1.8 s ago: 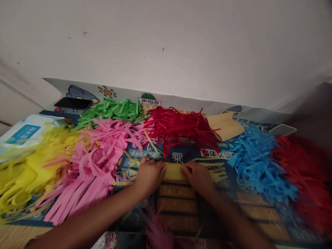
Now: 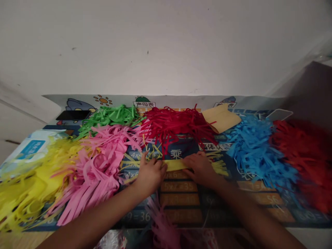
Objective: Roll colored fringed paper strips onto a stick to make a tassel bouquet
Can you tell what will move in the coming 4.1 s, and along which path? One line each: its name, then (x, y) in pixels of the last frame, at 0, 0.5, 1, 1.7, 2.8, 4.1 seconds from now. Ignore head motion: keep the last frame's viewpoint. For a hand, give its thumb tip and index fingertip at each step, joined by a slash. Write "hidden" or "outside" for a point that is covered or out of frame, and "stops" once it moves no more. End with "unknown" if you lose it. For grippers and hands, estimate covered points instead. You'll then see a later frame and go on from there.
left hand: (164, 169)/(166, 168) (161, 160)/(158, 168) (161, 163)/(165, 164) (161, 162)/(164, 164) (168, 162)/(166, 164) unknown
right hand: (184, 167)/(182, 165) (184, 160)/(188, 164) (187, 161)/(187, 161) (183, 162)/(183, 164) stops

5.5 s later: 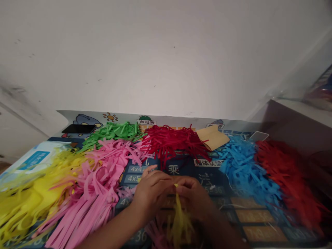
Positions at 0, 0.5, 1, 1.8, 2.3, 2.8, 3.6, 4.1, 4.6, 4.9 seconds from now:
yellow fringed paper strip: (179, 213) (182, 213) (145, 187) (155, 206) (166, 207) (166, 209) (164, 213) (163, 210) (164, 210) (166, 210)
left hand: (171, 184)/(176, 183) (179, 190)/(181, 191) (141, 167)/(143, 167) (166, 176)/(167, 179) (176, 184)/(176, 187) (177, 189)/(179, 192) (177, 195)/(178, 195) (178, 194)/(180, 196) unknown
right hand: (176, 189)/(178, 191) (179, 189)/(183, 189) (215, 165)/(214, 166) (216, 161)/(214, 162) (181, 189)/(182, 184) (181, 191)/(181, 190) (183, 194)/(181, 197) (181, 194)/(179, 198) (232, 184)/(231, 183) (232, 185)/(230, 184)

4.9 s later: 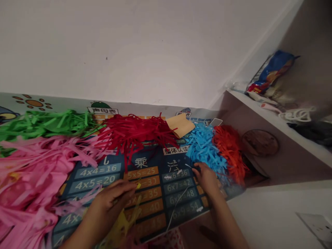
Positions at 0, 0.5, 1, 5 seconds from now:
yellow fringed paper strip: (124, 218) (120, 222) (122, 219) (97, 223)
thin white wire stick: (190, 167) (187, 170) (139, 194) hidden
left hand: (134, 191)/(139, 189) (131, 195)/(130, 195) (132, 193)/(129, 191) (42, 106)/(43, 109)
right hand: (194, 168)/(193, 167) (191, 169)/(190, 171) (145, 194)/(145, 201) unknown

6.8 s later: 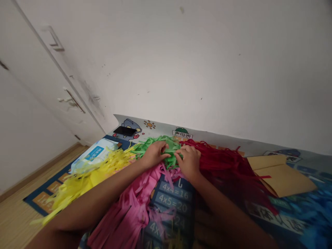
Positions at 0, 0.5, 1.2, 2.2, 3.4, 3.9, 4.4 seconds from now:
green fringed paper strip: (170, 149) (169, 149) (171, 149) (172, 149) (172, 147) (169, 145) (156, 106)
left hand: (169, 156)/(167, 151) (163, 153)/(164, 152) (168, 153)/(167, 151) (169, 154)/(168, 156) (164, 150)/(165, 146) (161, 140)/(165, 138) (143, 65)/(151, 57)
right hand: (176, 153)/(176, 154) (179, 154)/(178, 155) (178, 155)/(177, 156) (178, 155)/(177, 156) (167, 151)/(169, 157) (160, 160)/(156, 155) (159, 159)/(160, 155)

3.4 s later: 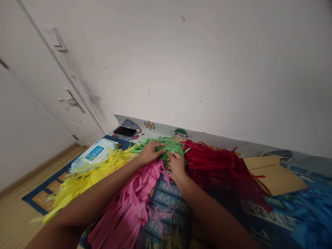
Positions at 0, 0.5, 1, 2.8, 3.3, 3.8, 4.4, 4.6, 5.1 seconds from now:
green fringed paper strip: (171, 147) (169, 145) (157, 107) (213, 225) (207, 219) (219, 221) (208, 216) (209, 217) (207, 213)
left hand: (164, 150)/(165, 146) (160, 140)/(165, 138) (146, 69)/(154, 62) (198, 224)/(198, 231) (195, 208)/(190, 212) (197, 217)/(197, 219) (196, 221)/(198, 216) (198, 222)/(201, 220) (195, 206)/(192, 211)
right hand: (167, 151)/(169, 157) (159, 159)/(156, 155) (158, 159)/(160, 155) (227, 237)/(221, 239) (219, 215)/(221, 219) (240, 217)/(239, 212) (226, 235)/(218, 219) (219, 236)/(216, 222) (219, 212)/(224, 221)

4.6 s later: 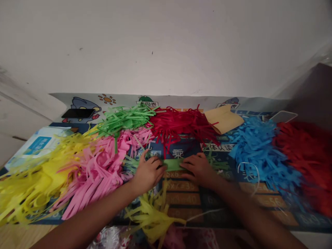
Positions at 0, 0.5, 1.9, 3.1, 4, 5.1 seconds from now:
green fringed paper strip: (174, 165) (173, 163) (172, 163) (171, 162) (171, 163) (183, 221)
left hand: (165, 171)/(167, 169) (162, 161)/(160, 166) (163, 165)/(165, 166) (167, 164)/(166, 165) (164, 163)/(166, 163) (177, 207)/(187, 203)
right hand: (181, 173)/(179, 166) (182, 159)/(186, 163) (179, 163)/(180, 165) (176, 160)/(179, 161) (178, 162)/(179, 163) (181, 202)/(180, 199)

